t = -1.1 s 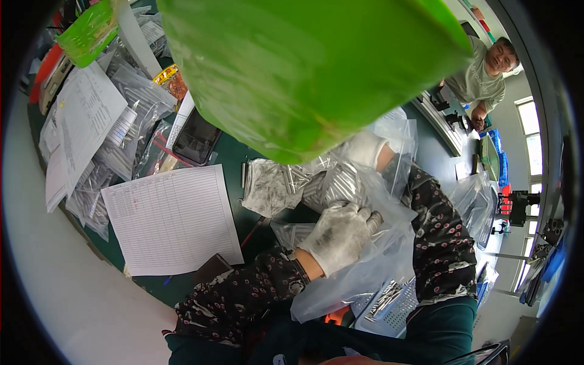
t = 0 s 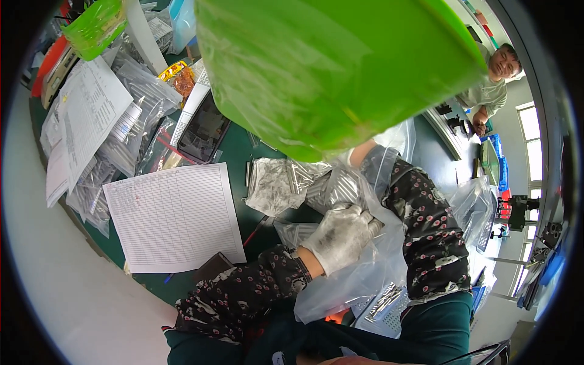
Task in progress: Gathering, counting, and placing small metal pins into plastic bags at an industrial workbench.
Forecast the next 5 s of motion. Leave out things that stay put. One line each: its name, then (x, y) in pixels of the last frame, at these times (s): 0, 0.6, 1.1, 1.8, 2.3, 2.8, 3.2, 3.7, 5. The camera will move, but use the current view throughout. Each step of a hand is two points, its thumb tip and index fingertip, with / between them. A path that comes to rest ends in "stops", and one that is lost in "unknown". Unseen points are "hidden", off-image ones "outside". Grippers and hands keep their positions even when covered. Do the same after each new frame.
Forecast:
small metal pin: hidden (388, 155) (462, 167) (463, 150) (471, 144) (480, 138) (404, 150) hidden hidden
clear plastic bag of metal pins: (345, 193) (356, 195) (346, 199) (342, 193) (347, 196) (355, 201) (360, 202) (377, 211) (364, 215)
left hand: (361, 241)/(374, 226) (359, 240)/(370, 222) (331, 223)/(340, 208) (329, 228)/(333, 205) (329, 225)/(338, 206) (339, 228)/(351, 211) (356, 235)/(371, 210) (362, 214)/(370, 196) (325, 213)/(348, 198)
right hand: (328, 144)/(317, 138) (403, 147)/(399, 143) (461, 177)/(463, 162) (459, 149)/(461, 146) (476, 144)/(476, 143) (475, 141)/(474, 137) (414, 147)/(405, 141) (398, 138)/(403, 127) (418, 330)/(421, 315)

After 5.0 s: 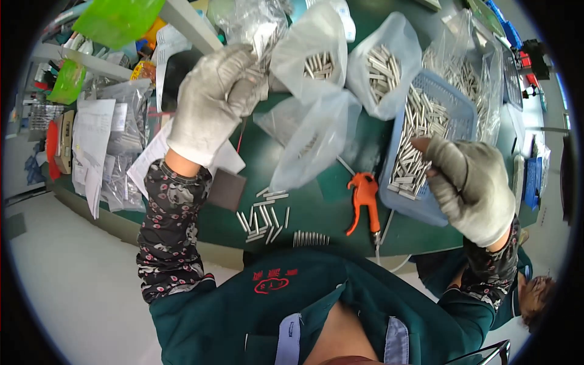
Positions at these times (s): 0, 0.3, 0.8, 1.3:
left hand: (246, 78)/(253, 56) (257, 176)/(265, 157) (249, 231)/(242, 221) (258, 226)/(245, 206)
right hand: (437, 172)/(426, 145) (379, 241)/(371, 223) (334, 244)/(338, 238) (300, 226)/(308, 212)

